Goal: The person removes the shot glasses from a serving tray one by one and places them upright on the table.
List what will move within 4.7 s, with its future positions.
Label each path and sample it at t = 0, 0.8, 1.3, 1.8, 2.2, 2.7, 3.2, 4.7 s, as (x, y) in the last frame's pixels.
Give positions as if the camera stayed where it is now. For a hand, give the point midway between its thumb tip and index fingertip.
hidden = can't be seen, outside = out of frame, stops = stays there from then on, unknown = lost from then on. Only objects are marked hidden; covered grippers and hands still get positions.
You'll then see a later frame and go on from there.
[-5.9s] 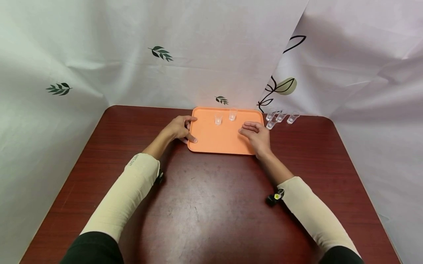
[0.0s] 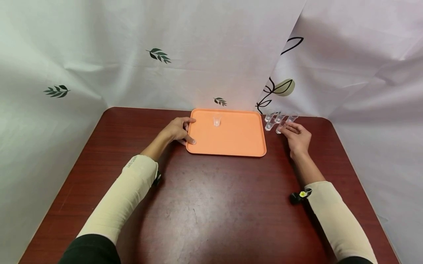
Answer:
right hand: (282, 124) (282, 122) (284, 128) (275, 133) (261, 131) (241, 127) (226, 123) (215, 121)

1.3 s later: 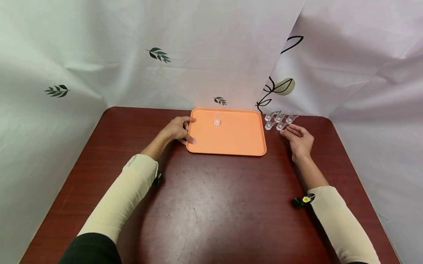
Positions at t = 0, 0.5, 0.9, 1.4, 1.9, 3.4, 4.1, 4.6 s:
clear shot glass: (217, 120) (217, 120) (217, 120) (217, 120) (217, 120) (218, 122) (222, 130) (232, 135)
right hand: (285, 127) (275, 132) (261, 131) (241, 126) (226, 122) (215, 121) (219, 126) (228, 131)

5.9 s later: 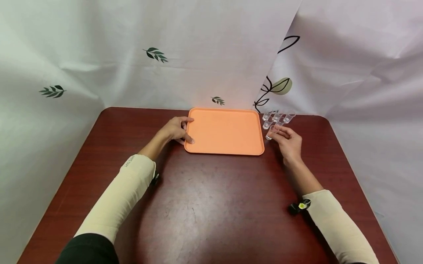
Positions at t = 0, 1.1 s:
clear shot glass: (271, 133) (290, 127)
right hand: (270, 129) (290, 123)

